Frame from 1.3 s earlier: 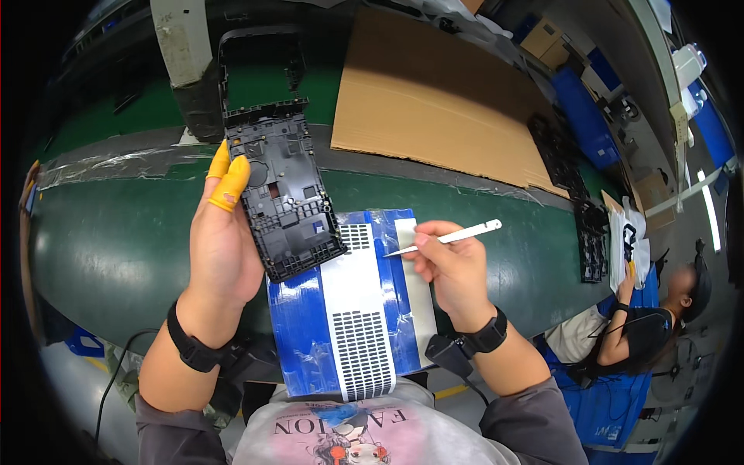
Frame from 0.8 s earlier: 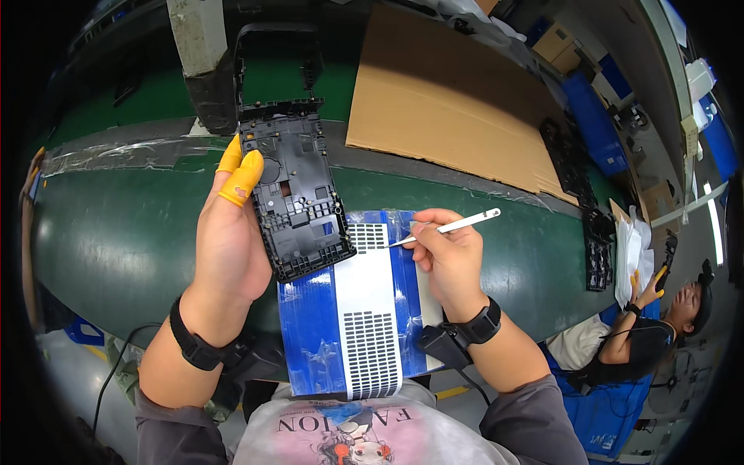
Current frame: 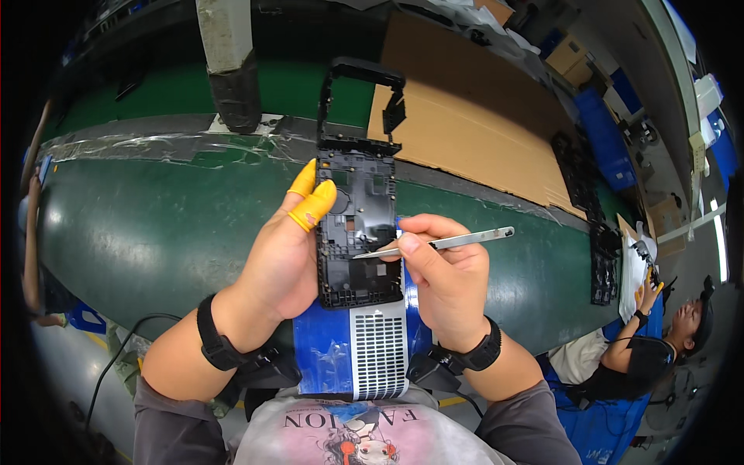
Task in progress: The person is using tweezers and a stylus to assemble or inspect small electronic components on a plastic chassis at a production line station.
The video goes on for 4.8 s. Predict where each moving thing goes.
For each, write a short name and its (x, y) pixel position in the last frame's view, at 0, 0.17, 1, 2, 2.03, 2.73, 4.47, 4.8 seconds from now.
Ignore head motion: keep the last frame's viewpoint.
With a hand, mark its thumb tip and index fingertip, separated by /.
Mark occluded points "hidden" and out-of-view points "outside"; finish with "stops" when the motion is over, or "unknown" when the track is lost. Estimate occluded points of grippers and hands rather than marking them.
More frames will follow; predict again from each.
black plastic chassis: (358, 200) (365, 204) (365, 201) (323, 173) (323, 172) (382, 222) (273, 80) (273, 80)
black plastic chassis: hidden hidden hidden hidden hidden hidden (593, 270) (581, 260)
metal tweezers: (439, 243) (438, 249) (436, 248) (451, 236) (451, 236) (446, 241) hidden (573, 303)
left hand: (332, 183)/(345, 160) (333, 186)/(344, 162) (362, 227)/(350, 160) (299, 161)/(304, 131) (298, 160)/(304, 130) (348, 207)/(362, 176) (326, 150)/(335, 119) (324, 172)/(333, 152)
right hand: (410, 242)/(406, 224) (408, 249)/(403, 227) (407, 249)/(404, 226) (422, 234)/(420, 223) (422, 234)/(420, 223) (419, 236)/(416, 214) (597, 311)/(597, 305) (577, 311)/(577, 308)

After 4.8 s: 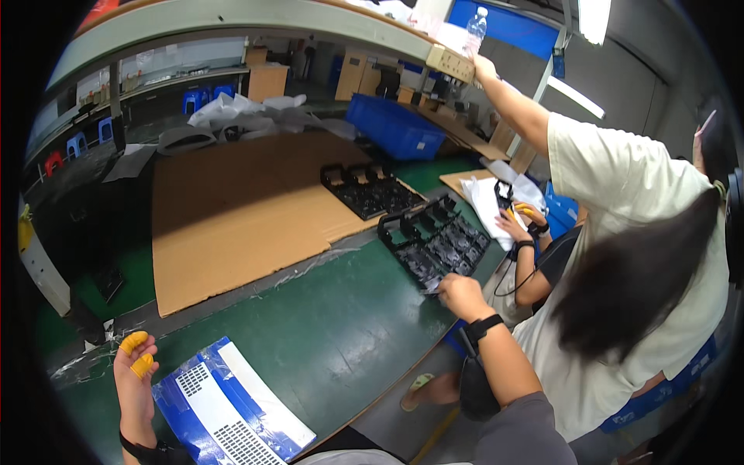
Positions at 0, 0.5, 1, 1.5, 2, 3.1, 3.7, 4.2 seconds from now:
black plastic chassis: (412, 253) (184, 353) (120, 347) (138, 346) (153, 346) (172, 351) (167, 350) (126, 339)
metal tweezers: (435, 291) (223, 455) (215, 333) (233, 349) (218, 352) (193, 365) (194, 358) (220, 349)
left hand: (141, 350)/(141, 333) (143, 369)/(157, 348) (90, 352)/(91, 332) (110, 351)/(110, 330) (128, 355)/(125, 331) (141, 362)/(143, 338) (164, 389)/(143, 336) (118, 359)/(102, 330)
right hand: (445, 293)/(444, 291) (231, 432)/(214, 420) (194, 337)/(199, 349) (218, 362)/(219, 352) (206, 359)/(204, 348) (184, 375)/(180, 359) (182, 368)/(178, 355) (208, 360)/(204, 351)

